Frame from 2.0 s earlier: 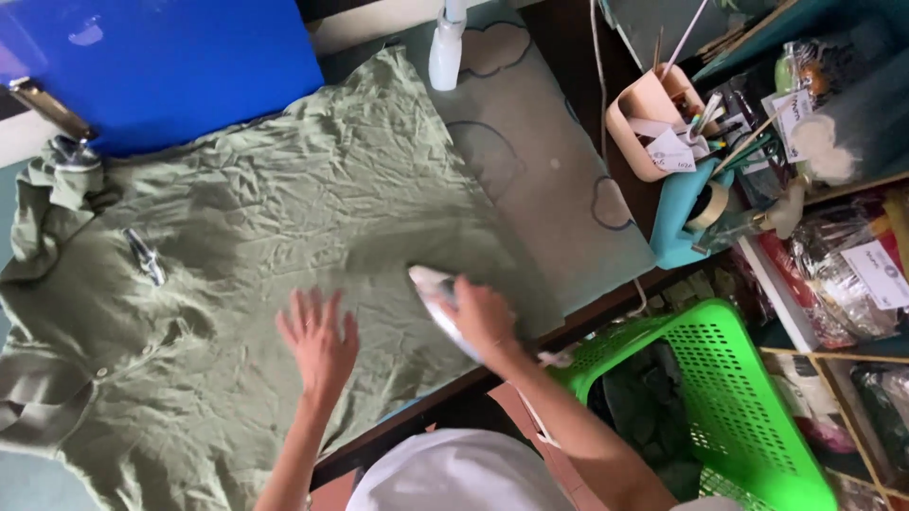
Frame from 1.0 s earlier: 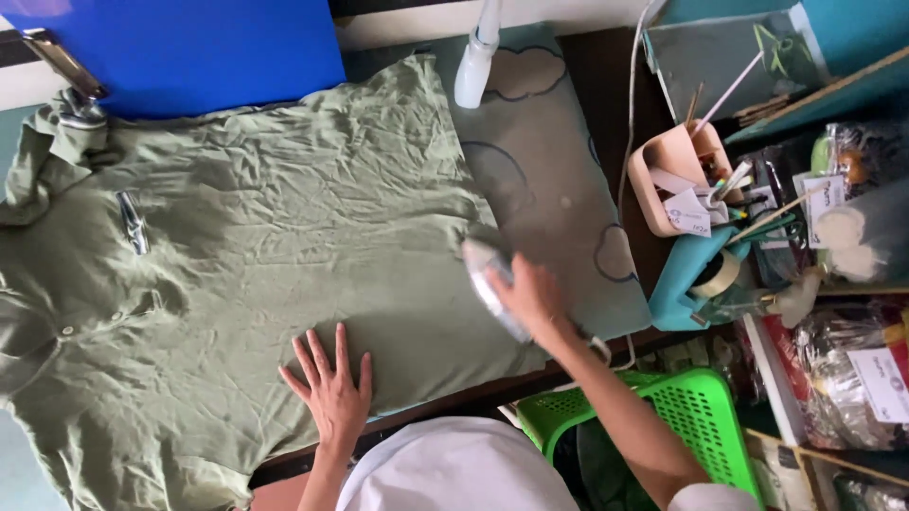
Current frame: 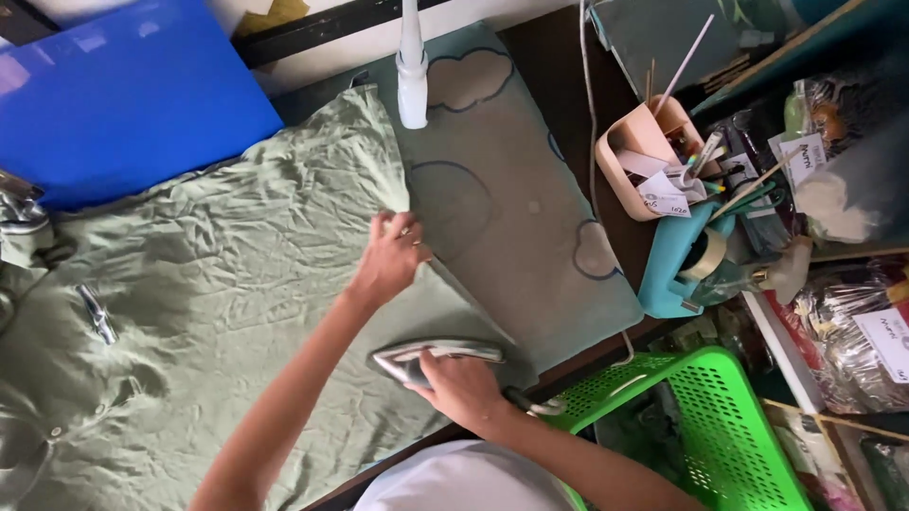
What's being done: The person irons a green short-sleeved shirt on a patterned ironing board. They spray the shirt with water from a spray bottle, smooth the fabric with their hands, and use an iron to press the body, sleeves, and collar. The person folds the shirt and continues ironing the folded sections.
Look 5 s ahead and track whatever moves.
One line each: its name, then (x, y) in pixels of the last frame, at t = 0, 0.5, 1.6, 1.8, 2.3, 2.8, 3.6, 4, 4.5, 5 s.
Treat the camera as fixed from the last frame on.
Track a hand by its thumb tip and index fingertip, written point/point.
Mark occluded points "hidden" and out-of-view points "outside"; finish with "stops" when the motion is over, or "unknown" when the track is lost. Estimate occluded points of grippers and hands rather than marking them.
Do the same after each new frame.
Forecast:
silver and grey clothes iron: (440, 363) (442, 339) (469, 299) (495, 292) (448, 303) (451, 357) (382, 382) (313, 407) (331, 462) (381, 341)
green short-sleeved polo shirt: (234, 319) (234, 318) (231, 315) (231, 313) (230, 316) (254, 331) stops
left hand: (415, 255)/(423, 259) (442, 255)/(437, 248) (441, 214)/(447, 208) (409, 211)/(423, 193) (417, 198)/(415, 186) (369, 326)/(354, 300) (258, 465)/(213, 463) (206, 486)/(158, 492) (224, 475)/(176, 471) (330, 426)/(293, 406)
right hand: (414, 385)/(426, 351) (416, 357)/(430, 329) (466, 293)/(486, 293) (484, 279)/(512, 277) (436, 303)/(457, 283) (436, 369)/(448, 343) (358, 411)/(383, 380) (294, 421)/(323, 395) (312, 484)/(330, 446) (367, 353)/(398, 333)

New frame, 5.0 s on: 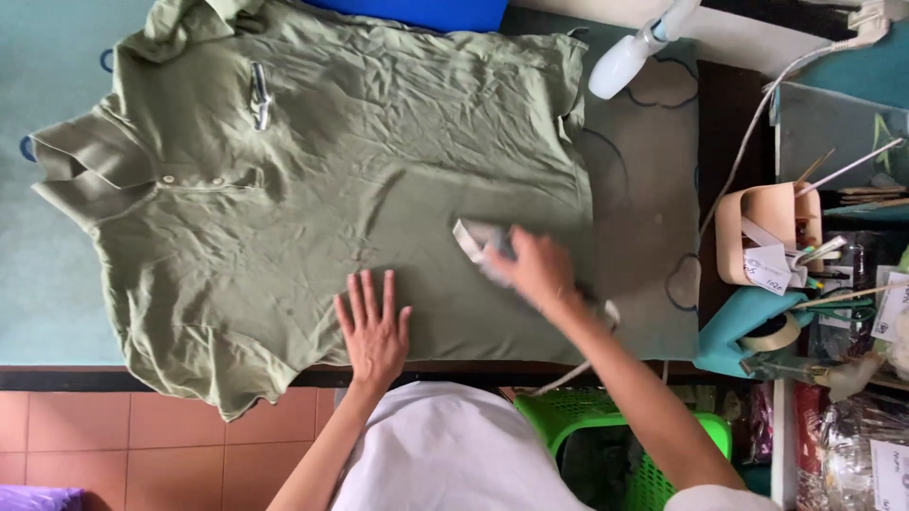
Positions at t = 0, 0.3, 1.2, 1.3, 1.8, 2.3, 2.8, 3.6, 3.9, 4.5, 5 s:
silver and grey clothes iron: (500, 255) (517, 327) (385, 258) (376, 251) (303, 316) (359, 319) (528, 286) (245, 289) (213, 255) (146, 267) (122, 274)
left hand: (409, 307)/(388, 273) (401, 304)/(377, 272) (191, 283)/(140, 270) (191, 284)/(140, 270) (177, 293)/(133, 270) (323, 313)/(323, 265) (334, 299)/(311, 264) (113, 263)/(83, 255) (102, 198)/(94, 213) (75, 193)/(71, 207) (58, 192)/(63, 205)
right hand: (486, 259)/(515, 257) (498, 336)/(519, 325) (362, 234)/(400, 242) (354, 236)/(390, 241) (283, 311)/(325, 303) (346, 297)/(382, 299) (518, 267)/(545, 283) (220, 299)/(255, 286) (186, 256)/(229, 249) (115, 282)/(158, 263) (87, 292)/(132, 273)

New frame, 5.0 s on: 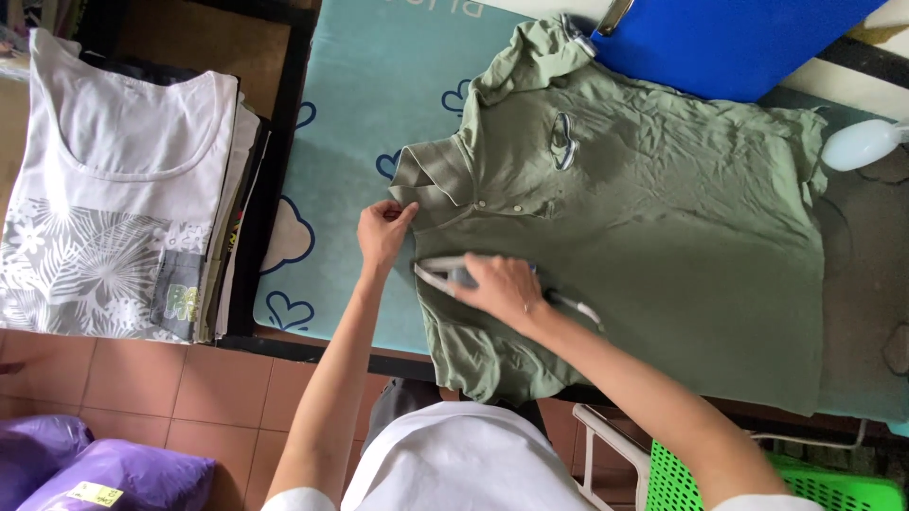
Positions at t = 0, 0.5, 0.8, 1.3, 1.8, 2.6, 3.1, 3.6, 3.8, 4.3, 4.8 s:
silver and grey clothes iron: (474, 280) (481, 268) (468, 272) (476, 303) (488, 278) (559, 270) (581, 293) (646, 233) (653, 229) (649, 352) (683, 269)
left hand: (415, 205)/(405, 214) (437, 334)/(422, 342) (431, 332)/(425, 336) (413, 335)/(412, 333) (415, 336)/(411, 342) (462, 291)/(434, 256) (480, 299)/(470, 270) (591, 311)/(561, 280) (576, 306)/(556, 280) (564, 291)/(558, 270) (635, 307)/(616, 273)
right hand: (451, 291)/(477, 279) (462, 279)/(487, 268) (453, 284)/(477, 270) (458, 321)/(476, 301) (468, 275)/(492, 266) (546, 256)/(568, 258) (571, 288)/(591, 286) (632, 220)/(647, 213) (639, 220)/(652, 211) (631, 361)/(645, 347) (682, 245)/(693, 254)

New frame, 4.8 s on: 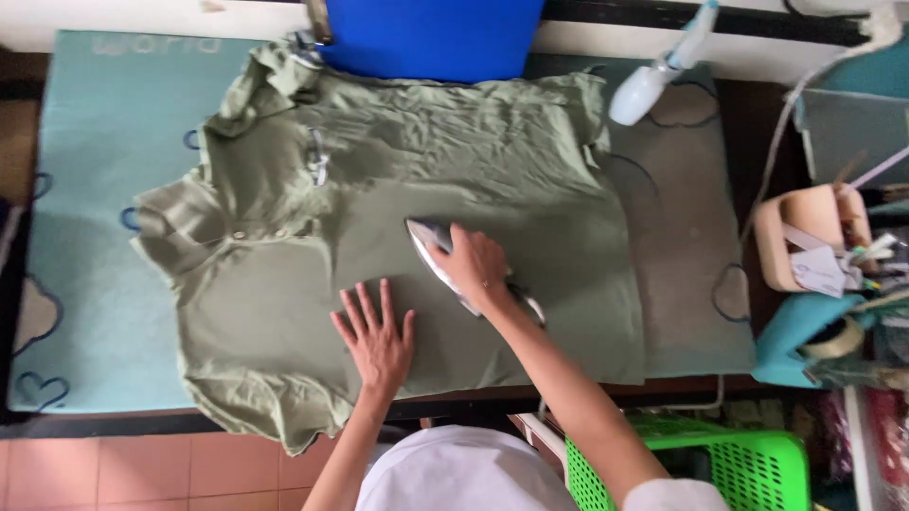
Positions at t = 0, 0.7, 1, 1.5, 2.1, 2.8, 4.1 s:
silver and grey clothes iron: (449, 264) (481, 316) (483, 334) (550, 298) (371, 276) (486, 302) (691, 271)
left hand: (414, 313)/(384, 281) (384, 315)/(359, 289) (398, 318)/(376, 289) (392, 319)/(366, 289) (296, 296)/(269, 271) (423, 315)/(395, 285) (292, 313)/(252, 295)
right hand: (436, 241)/(461, 246) (474, 298)/(492, 311) (479, 324)/(497, 332) (538, 279)/(564, 291) (345, 275)/(373, 267) (483, 279)/(504, 291) (633, 317)/(667, 328)

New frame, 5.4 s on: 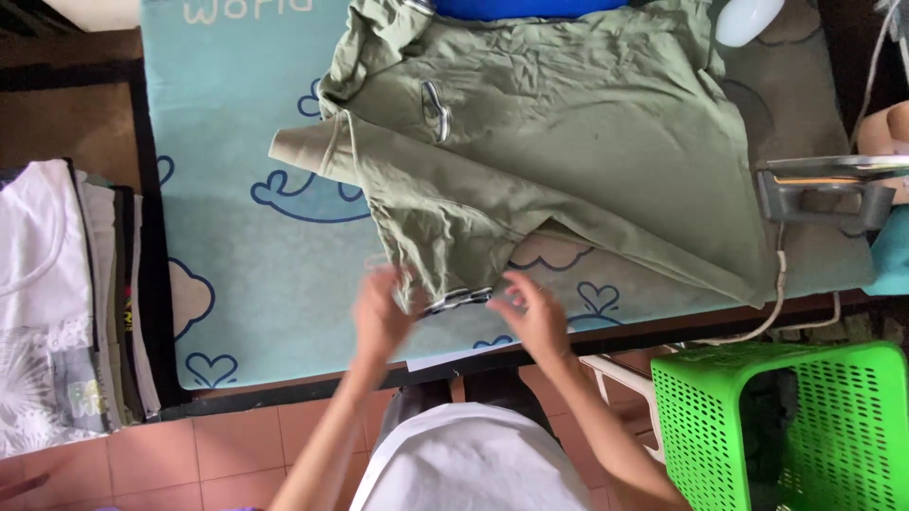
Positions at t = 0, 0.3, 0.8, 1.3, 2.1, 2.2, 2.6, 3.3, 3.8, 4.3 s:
silver and grey clothes iron: (829, 192) (829, 192) (829, 192) (829, 192) (829, 192) (829, 192) (829, 192) (859, 166) (528, 289) (419, 296)
green short-sleeved polo shirt: (537, 153) (536, 158) (540, 162) (538, 166) (538, 164) (544, 167) (544, 167) (544, 167) (544, 167) (529, 177)
left hand: (420, 288)/(406, 271) (434, 298)/(427, 292) (400, 313)/(409, 300) (407, 356)/(437, 306) (442, 271)/(412, 236) (447, 276)/(414, 244) (521, 288)/(497, 255) (522, 294)/(509, 265) (401, 337)/(387, 346) (413, 349)/(413, 355)
right hand: (491, 300)/(504, 275) (470, 295)/(481, 277) (487, 300)/(490, 286) (498, 331)/(475, 297) (465, 315)/(502, 256) (501, 302)/(508, 270) (723, 256)/(716, 256) (834, 189)/(856, 188) (517, 275)/(544, 266) (398, 301)/(422, 280)

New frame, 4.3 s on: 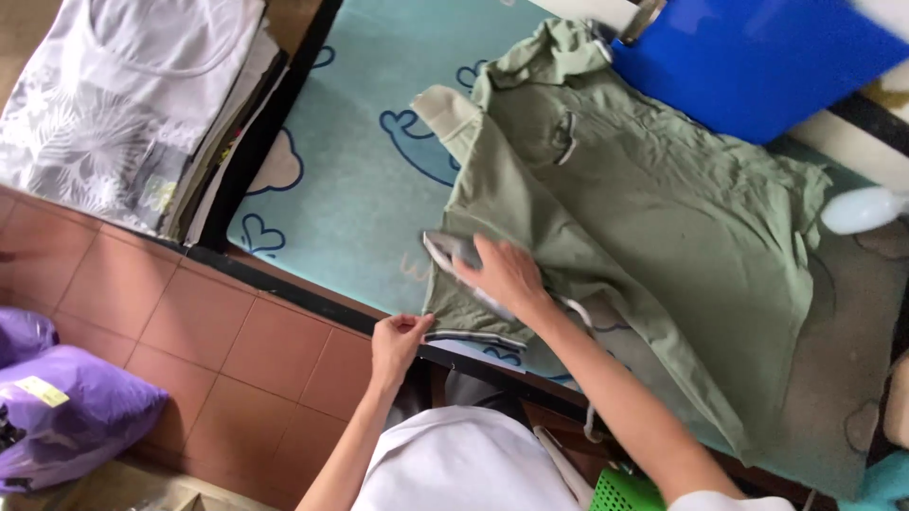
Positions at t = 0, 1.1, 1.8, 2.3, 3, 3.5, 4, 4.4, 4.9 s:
silver and grey clothes iron: (470, 273) (471, 310) (491, 266) (469, 276) (473, 259) (509, 313) (513, 274) (597, 378) (863, 421)
left hand: (433, 317)/(427, 323) (422, 335)/(423, 338) (423, 335)/(421, 340) (424, 334)/(420, 340) (422, 333)/(416, 337) (425, 336)/(423, 342) (422, 335)/(417, 341) (435, 323)/(429, 306) (546, 305)/(530, 268)
right hand: (454, 265)/(481, 261) (451, 327)/(468, 310) (471, 253)/(500, 256) (452, 274)/(474, 272) (452, 256)/(476, 255) (485, 330)/(493, 309) (496, 268)/(519, 272) (592, 358)/(607, 370) (880, 430)/(904, 442)

